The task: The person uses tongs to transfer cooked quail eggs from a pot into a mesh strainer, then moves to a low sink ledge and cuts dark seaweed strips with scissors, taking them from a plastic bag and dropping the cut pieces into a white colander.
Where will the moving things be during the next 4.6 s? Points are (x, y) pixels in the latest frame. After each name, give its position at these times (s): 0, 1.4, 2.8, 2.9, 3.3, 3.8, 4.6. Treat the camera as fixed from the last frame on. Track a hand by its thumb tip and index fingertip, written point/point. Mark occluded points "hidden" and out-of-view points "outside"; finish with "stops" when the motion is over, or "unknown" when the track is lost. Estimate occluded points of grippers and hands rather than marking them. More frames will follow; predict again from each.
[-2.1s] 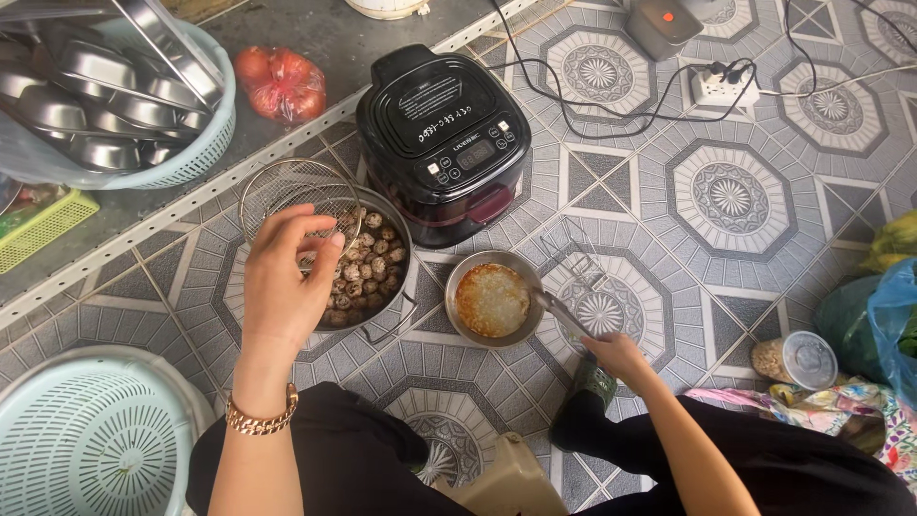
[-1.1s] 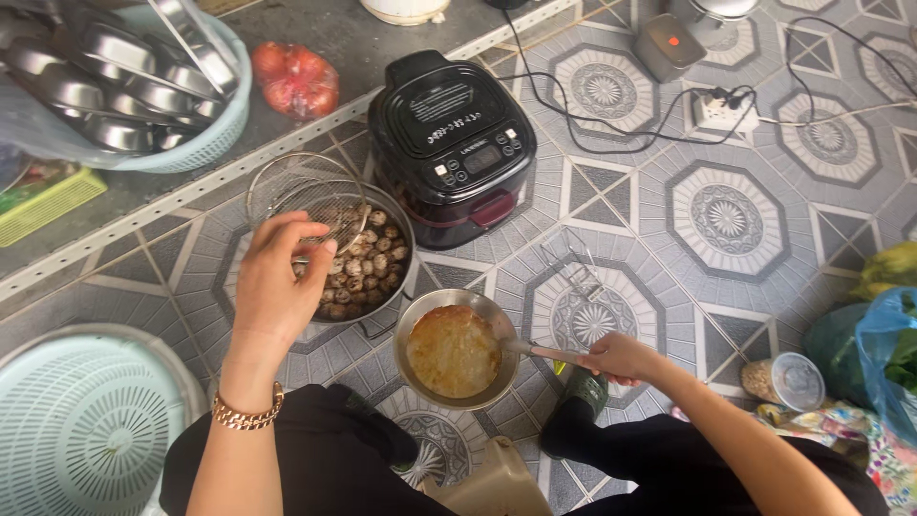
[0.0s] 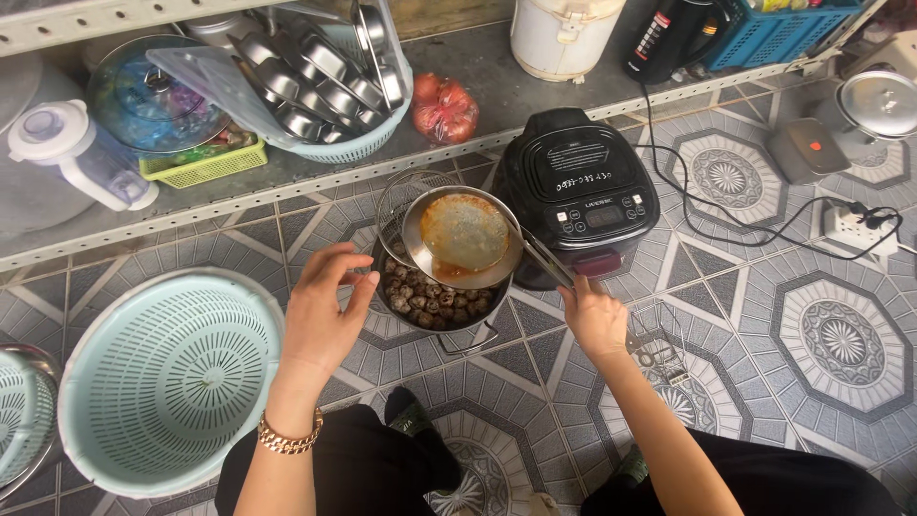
metal tongs with yellow-green grip: (552, 267) (534, 319) (538, 349) (538, 348) (541, 342) stops
shallow steel bowl: (463, 236) (444, 316) (444, 328) stops
left hand: (374, 277)/(365, 264) (374, 298)/(366, 284) (388, 296)/(380, 283) stops
right hand: (561, 288)/(577, 278) (555, 338)/(558, 316) (554, 366)/(564, 344) (555, 367)/(564, 344) (558, 364)/(567, 339) stops

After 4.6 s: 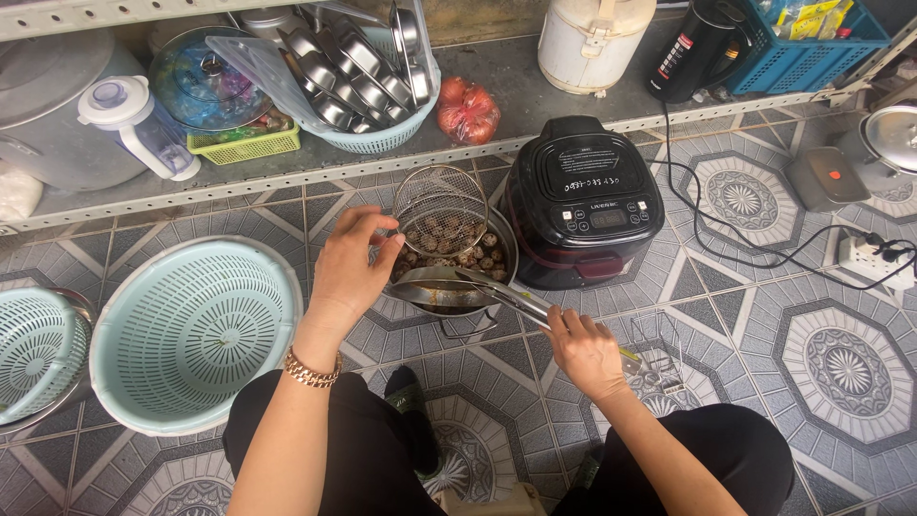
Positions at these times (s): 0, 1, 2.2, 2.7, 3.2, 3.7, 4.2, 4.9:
metal tongs with yellow-green grip: (533, 310) (527, 259) (516, 251) (516, 251) (514, 252) (513, 253) (524, 248) (529, 251)
shallow steel bowl: (446, 290) (445, 242) (443, 239) (443, 239) (442, 239) (442, 239) (447, 231) (453, 236)
left hand: (400, 240)/(393, 230) (377, 229)/(370, 219) (384, 224)/(378, 215) stops
right hand: (546, 328)/(556, 307) (540, 278)/(551, 257) (530, 268)/(538, 251) (529, 268)/(538, 251) (529, 269)/(536, 252) (528, 270)/(536, 251) (539, 265)/(547, 246) (545, 268)/(554, 250)

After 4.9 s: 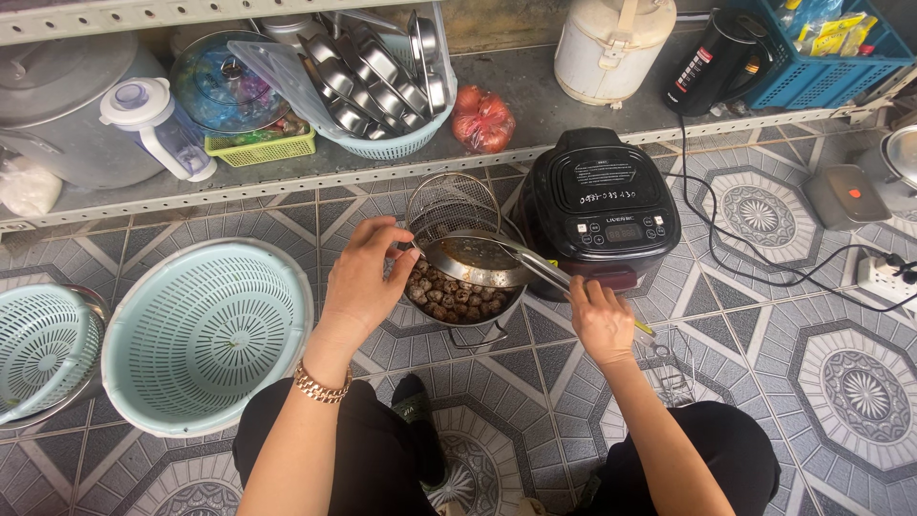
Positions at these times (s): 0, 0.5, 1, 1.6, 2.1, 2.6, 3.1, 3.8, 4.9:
metal tongs with yellow-green grip: (553, 277) (552, 277) (556, 277) (555, 276) (556, 277) (515, 292) (521, 303) (523, 311) (545, 310)
shallow steel bowl: (477, 259) (476, 260) (479, 262) (479, 259) (475, 256) (445, 264) (449, 268) (453, 283) (470, 272)
right hand: (569, 294)/(579, 277) (570, 297)/(576, 277) (575, 297)/(579, 279) (573, 295)/(581, 276) (571, 295)/(579, 275) (519, 305)/(531, 289) (525, 318)/(541, 306) (527, 328)/(540, 311) (547, 329)/(560, 317)

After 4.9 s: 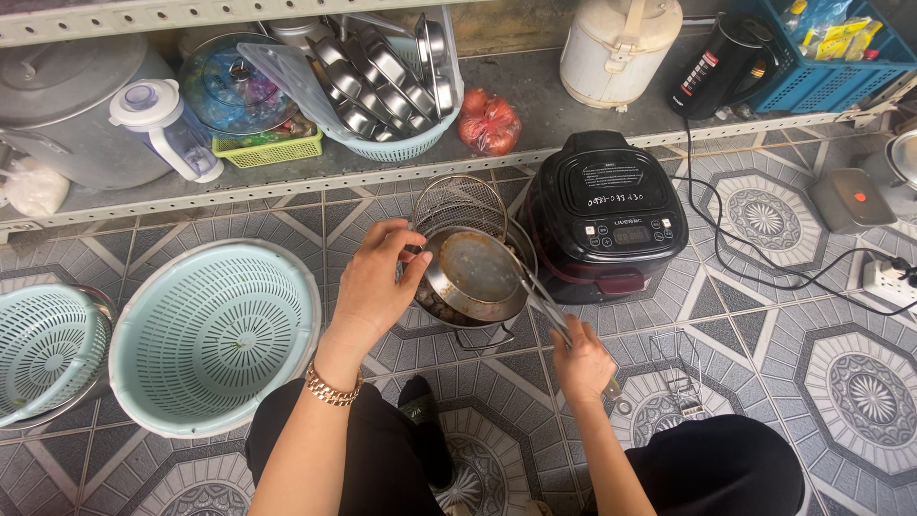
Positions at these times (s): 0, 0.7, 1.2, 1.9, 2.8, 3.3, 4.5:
metal tongs with yellow-green grip: (552, 312) (621, 335) (671, 399) (671, 410) (532, 253) (519, 259) (692, 405)
shallow steel bowl: (476, 274) (534, 288) (575, 340) (592, 353) stops
left hand: (425, 258)/(419, 247) (454, 250)/(448, 240) (491, 228)/(485, 218) (524, 224)/(517, 214) (448, 193)/(442, 184) (434, 191)/(429, 182) (580, 200)/(573, 192)
right hand: (553, 332)/(566, 320) (619, 354)/(635, 347) (665, 413)/(688, 410) (663, 419)/(679, 428) (529, 258)/(534, 278) (515, 251)/(512, 273) (681, 422)/(703, 441)

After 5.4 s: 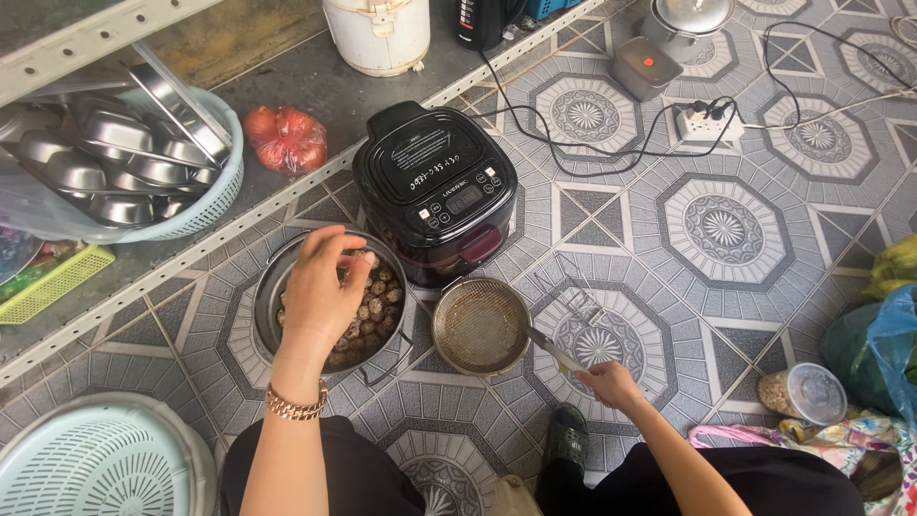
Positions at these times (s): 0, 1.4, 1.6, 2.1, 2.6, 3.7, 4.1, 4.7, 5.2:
metal tongs with yellow-green grip: (562, 357) (635, 234) (647, 216) (656, 201) (612, 208) (538, 190) (546, 172) (524, 163) (553, 160)
shallow steel bowl: (481, 327) (575, 191) stops
round wire mesh strainer basket: (481, 324) (576, 188) stops
left hand: (368, 258)/(358, 247) (409, 224)/(400, 216) (404, 220)/(395, 210) (309, 252)/(294, 242) (290, 343)/(285, 336) (204, 264)/(278, 305) (266, 253)/(282, 244) (521, 297)/(492, 253) (572, 289)/(539, 242)
right hand: (566, 369)/(577, 384) (623, 227)/(626, 252) (642, 218)/(646, 249) (697, 206)/(619, 235) (660, 200)/(551, 238) (578, 166)/(492, 221) (571, 171)/(507, 209) (518, 191)/(489, 209) (545, 214)/(521, 208)

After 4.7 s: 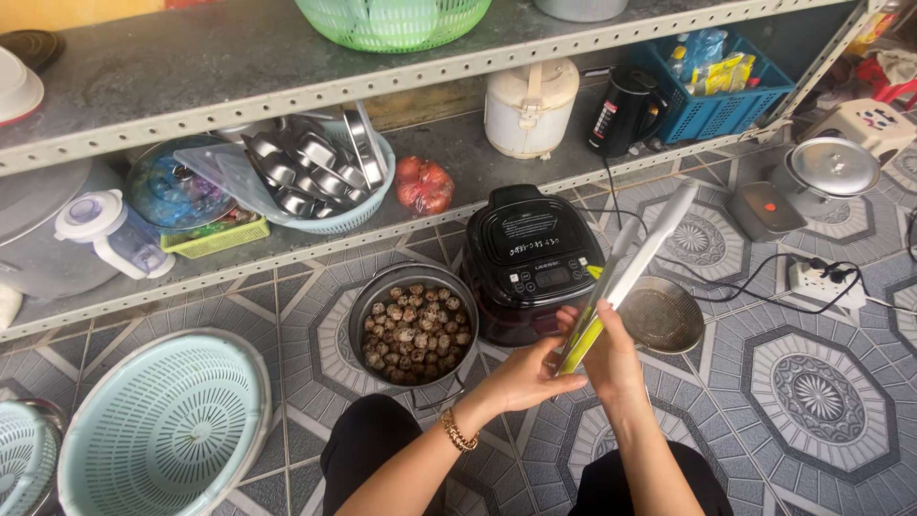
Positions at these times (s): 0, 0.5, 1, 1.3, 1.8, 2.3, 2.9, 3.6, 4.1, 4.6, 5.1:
metal tongs with yellow-green grip: (619, 280) (644, 285) (770, 364) (914, 497) (728, 374) (719, 363) outside outside outside outside (797, 478)
shallow steel bowl: (661, 315) (661, 315) (661, 315) (661, 315) (661, 315) (669, 314) (759, 462) (754, 483) stops
round wire mesh strainer basket: (661, 312) (661, 312) (661, 312) (661, 312) (661, 312) (670, 312) (760, 461) (759, 484) stops
left hand: (584, 386)/(569, 341) (631, 397)/(613, 347) (738, 490)/(746, 435) outside/(800, 505) (669, 320)/(666, 304) (670, 318)/(667, 304) (749, 391)/(745, 374) outside outside outside outside
right hand: (607, 300)/(578, 305) (625, 326)/(606, 314) (743, 411)/(747, 391) outside/(862, 510) (719, 369)/(711, 399) (708, 364)/(704, 387) outside outside outside outside (764, 478)/(834, 478)

